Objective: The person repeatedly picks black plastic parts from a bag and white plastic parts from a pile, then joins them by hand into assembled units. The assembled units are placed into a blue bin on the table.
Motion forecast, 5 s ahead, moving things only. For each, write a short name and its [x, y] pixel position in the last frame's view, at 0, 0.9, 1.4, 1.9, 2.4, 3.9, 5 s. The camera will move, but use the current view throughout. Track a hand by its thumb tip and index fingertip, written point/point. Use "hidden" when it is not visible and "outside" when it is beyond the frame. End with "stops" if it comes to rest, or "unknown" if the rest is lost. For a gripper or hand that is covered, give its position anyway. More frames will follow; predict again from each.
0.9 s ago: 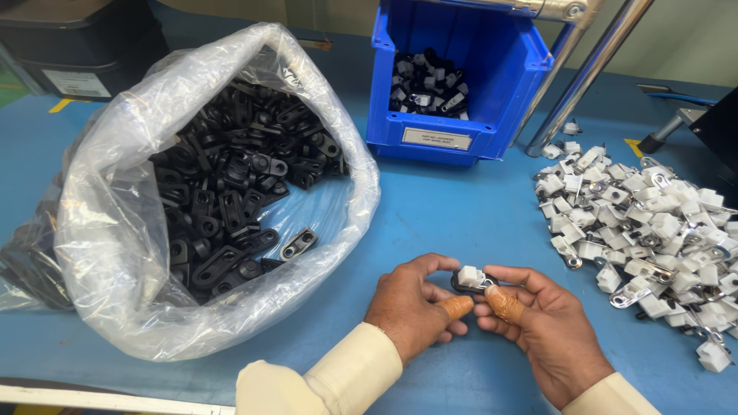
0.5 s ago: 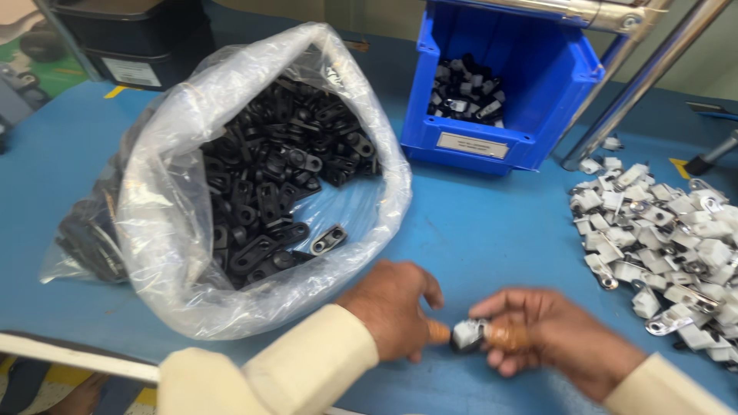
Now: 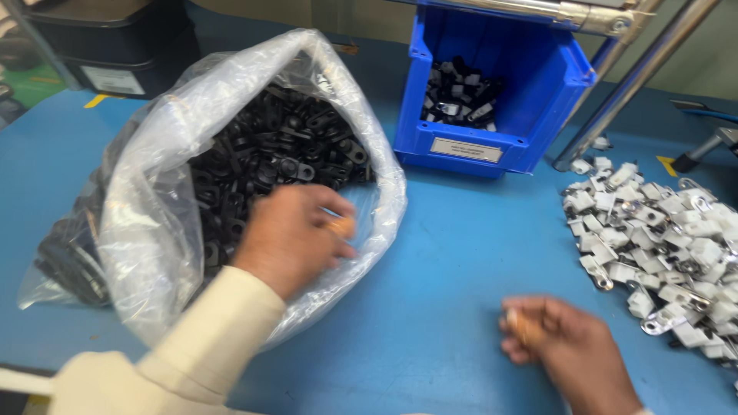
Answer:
black oblong plastic part: [345, 241] [381, 208] [498, 340] [534, 362] [547, 345] [551, 336] [552, 319]
white plastic part with metal tab: hidden outside outside [672, 356] [646, 338] [639, 343] [604, 312]
left hand: [349, 227]/[350, 215] [387, 217]/[378, 187] [502, 334]/[484, 306] [533, 354]/[506, 340] [542, 327]/[518, 329] [550, 336]/[535, 346] [539, 338]/[539, 341]
right hand: [516, 316]/[508, 309] [724, 383]/outside outside [650, 365]/[670, 349] [611, 344]/[623, 322] [561, 348]/[573, 321] [556, 318]/[545, 303]

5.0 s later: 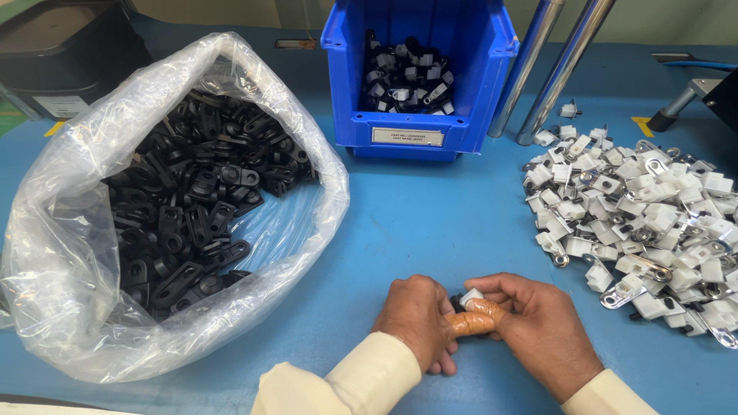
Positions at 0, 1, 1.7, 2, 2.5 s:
black oblong plastic part: [458, 307] [468, 318] [464, 312] [463, 310] [466, 324]
left hand: [449, 327]/[448, 330] [460, 296]/[455, 320] [454, 322]/[452, 320] [484, 317]/[456, 333] [457, 314]/[452, 317]
right hand: [475, 303]/[468, 288] [474, 296]/[468, 287] [467, 293]/[471, 299] [475, 296]/[469, 303] [468, 301]/[470, 307]

